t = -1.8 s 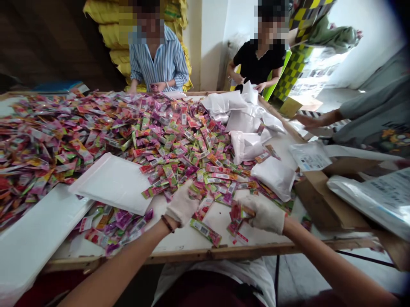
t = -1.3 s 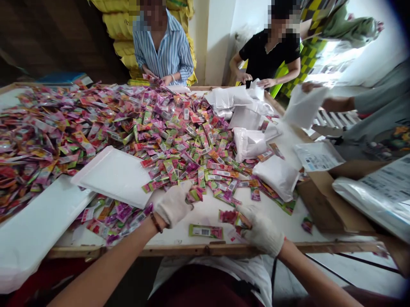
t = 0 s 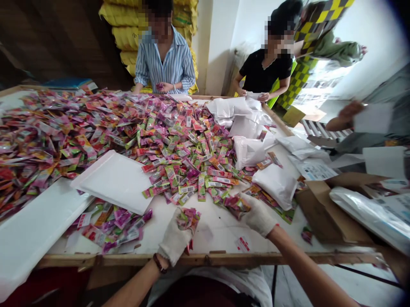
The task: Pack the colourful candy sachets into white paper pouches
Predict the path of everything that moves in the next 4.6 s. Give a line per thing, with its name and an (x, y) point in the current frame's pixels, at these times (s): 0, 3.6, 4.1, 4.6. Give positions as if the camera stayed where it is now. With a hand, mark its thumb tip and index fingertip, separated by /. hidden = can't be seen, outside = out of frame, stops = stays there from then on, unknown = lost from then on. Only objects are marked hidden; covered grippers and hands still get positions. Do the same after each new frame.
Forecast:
white paper pouch: (115, 182) (122, 185) (175, 194) (166, 197)
bunch of colourful candy sachets: (236, 205) (224, 220) (211, 218) (198, 216)
left hand: (194, 225)/(193, 215) (179, 183)/(182, 179) (197, 223)/(197, 219) (189, 206)/(190, 208)
right hand: (238, 212)/(235, 202) (221, 215)/(221, 211) unknown

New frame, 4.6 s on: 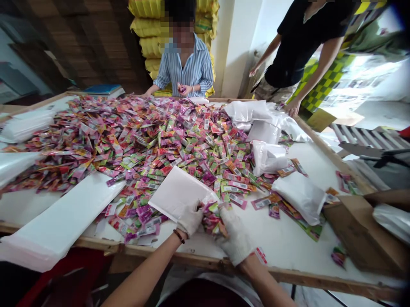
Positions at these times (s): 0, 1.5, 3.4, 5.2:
white paper pouch: (181, 196) (175, 203) (232, 190) (184, 252)
left hand: (204, 207)/(205, 210) (207, 215)/(210, 218) (225, 175)/(218, 184) (191, 306)/outside
right hand: (218, 234)/(214, 215) (216, 219)/(211, 213) unknown

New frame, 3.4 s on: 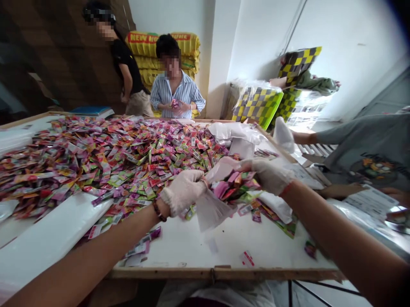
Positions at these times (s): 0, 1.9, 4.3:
white paper pouch: (215, 194) (176, 263) (170, 280)
left hand: (209, 182)/(204, 189) outside outside/(124, 287)

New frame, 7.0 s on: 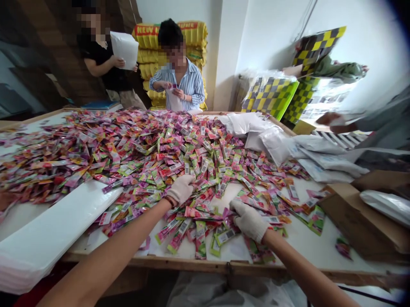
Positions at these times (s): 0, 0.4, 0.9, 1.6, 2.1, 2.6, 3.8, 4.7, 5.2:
bunch of colourful candy sachets: hidden hidden hidden hidden hidden hidden (221, 203) (213, 222) (211, 237)
left hand: (194, 184)/(194, 185) (193, 196)/(193, 192) (185, 184)/(186, 178) (200, 185)/(201, 183) (180, 209)/(177, 202) (179, 220)/(173, 214) (173, 230)/(176, 228) (189, 212)/(191, 210) (194, 217)/(196, 214)
right hand: (234, 214)/(232, 213) (209, 186)/(204, 181) (219, 187)/(213, 183) (212, 199)/(210, 196) (210, 215)/(209, 210) (207, 236)/(206, 234) (222, 207)/(219, 201) (218, 227)/(213, 220) (215, 243)/(208, 230)

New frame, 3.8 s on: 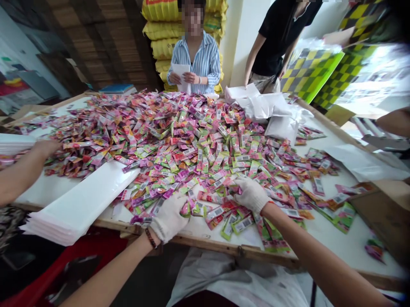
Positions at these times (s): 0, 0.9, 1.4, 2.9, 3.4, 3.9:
bunch of colourful candy sachets: (234, 189) (226, 207) (223, 221) (216, 191) (206, 208) (226, 209)
left hand: (186, 210)/(189, 209) (202, 196)/(204, 194) (206, 201)/(208, 198) (197, 161)/(192, 149) (179, 178)/(178, 165) (179, 198)/(180, 193)
right hand: (235, 194)/(232, 188) (231, 212)/(226, 205) (227, 227)/(220, 214) (224, 195)/(218, 187) (211, 211)/(207, 203) (234, 217)/(225, 211)

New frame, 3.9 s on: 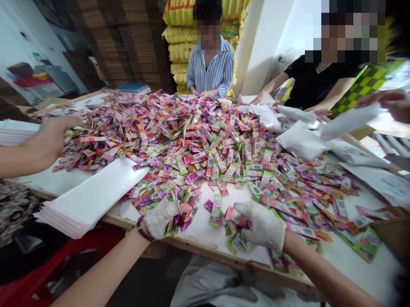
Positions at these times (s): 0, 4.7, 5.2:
white paper pouch: (97, 193) (206, 175) (208, 175)
bunch of colourful candy sachets: (236, 220) (241, 224) (242, 227)
left hand: (190, 203)/(191, 198) (229, 195)/(227, 202) (230, 203)/(227, 205)
right hand: (245, 229)/(235, 221) (226, 215)/(229, 209) unknown

